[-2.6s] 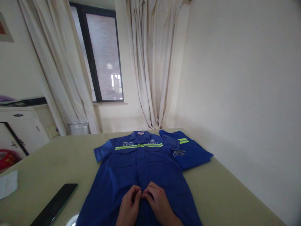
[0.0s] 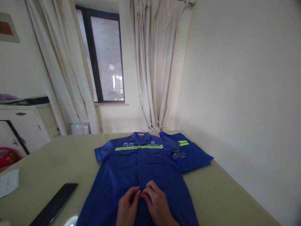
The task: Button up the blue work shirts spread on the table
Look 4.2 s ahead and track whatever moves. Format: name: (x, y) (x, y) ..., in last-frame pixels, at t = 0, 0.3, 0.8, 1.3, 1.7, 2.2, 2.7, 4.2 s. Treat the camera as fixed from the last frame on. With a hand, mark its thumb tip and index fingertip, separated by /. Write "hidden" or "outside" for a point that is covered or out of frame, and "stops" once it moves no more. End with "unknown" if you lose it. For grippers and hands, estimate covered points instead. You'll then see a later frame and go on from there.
left hand: (142, 190)/(142, 190) (142, 191)/(142, 190) (141, 190)/(141, 188) (141, 190)/(141, 189) (140, 185)/(143, 189) (139, 185)/(139, 185) (138, 178)/(138, 180) (134, 181)/(136, 181)
right hand: (142, 192)/(141, 196) (142, 192)/(142, 197) (142, 191)/(141, 195) (144, 191)/(143, 194) (149, 181)/(147, 179) (143, 179)/(141, 181) (138, 182)/(137, 186) (137, 184)/(135, 189)

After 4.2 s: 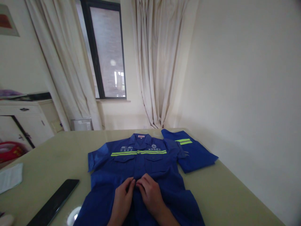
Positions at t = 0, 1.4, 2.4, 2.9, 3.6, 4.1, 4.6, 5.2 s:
left hand: (136, 179)/(137, 179) (137, 178)/(138, 178) (137, 178)/(137, 176) (137, 178)/(138, 176) (133, 182)/(138, 178) (134, 216)/(143, 192) (143, 173)/(143, 176) (143, 171)/(142, 173)
right hand: (138, 182)/(137, 187) (140, 180)/(138, 182) (138, 180)/(137, 184) (138, 179)/(138, 184) (145, 173)/(141, 167) (147, 176)/(145, 178) (146, 179)/(144, 182) (144, 175)/(144, 180)

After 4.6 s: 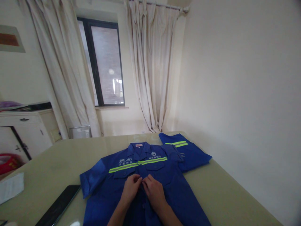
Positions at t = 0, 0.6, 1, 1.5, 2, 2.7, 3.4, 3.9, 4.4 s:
blue work shirt with two chest logos: (141, 187) (141, 182) (141, 181) (141, 182) (142, 184) (141, 185) (143, 185) (143, 190) (143, 193)
left hand: (143, 176)/(142, 179) (142, 174)/(142, 177) (143, 175)/(143, 179) (143, 177)/(143, 182) (144, 178)/(144, 181) (141, 178)/(142, 176) (142, 178)/(146, 179) (142, 190)/(145, 180) (138, 181)/(139, 180)
right hand: (145, 182)/(143, 185) (143, 178)/(143, 183) (144, 182)/(142, 185) (144, 182)/(142, 185) (145, 182)/(143, 185) (146, 185)/(142, 184) (148, 179)/(145, 182) (149, 176)/(146, 177) (147, 182)/(142, 181)

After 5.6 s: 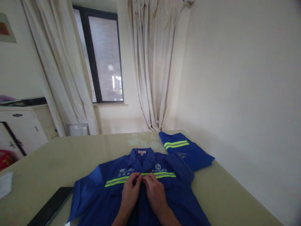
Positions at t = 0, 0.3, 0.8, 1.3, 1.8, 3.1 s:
right hand: (145, 178)/(141, 180) (147, 177)/(146, 181) (147, 178)/(144, 177) (146, 181)/(142, 175) (147, 176)/(145, 179) (200, 181)/(194, 174)

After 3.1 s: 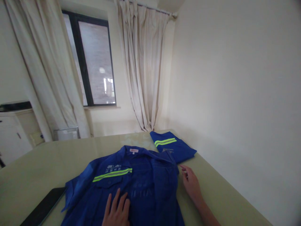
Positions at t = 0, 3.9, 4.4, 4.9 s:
blue work shirt with one chest logo: (174, 146) hidden (146, 158) (149, 179)

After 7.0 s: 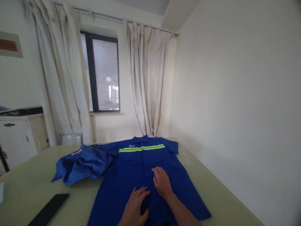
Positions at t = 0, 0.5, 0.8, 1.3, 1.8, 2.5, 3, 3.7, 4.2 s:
left hand: (143, 209)/(150, 192) outside/(163, 223) (155, 205)/(157, 205) (141, 183)/(142, 184) (142, 190)/(140, 188) (140, 188)/(143, 189) (140, 190)/(140, 190) (142, 188)/(143, 191) (145, 199)/(146, 195)
right hand: (156, 175)/(151, 170) (155, 177)/(150, 174) (150, 178)/(148, 178) (143, 190)/(145, 193) (141, 179)/(144, 190) (144, 196)/(141, 186) (141, 192)/(141, 193) (144, 190)/(143, 190) (158, 174)/(157, 168)

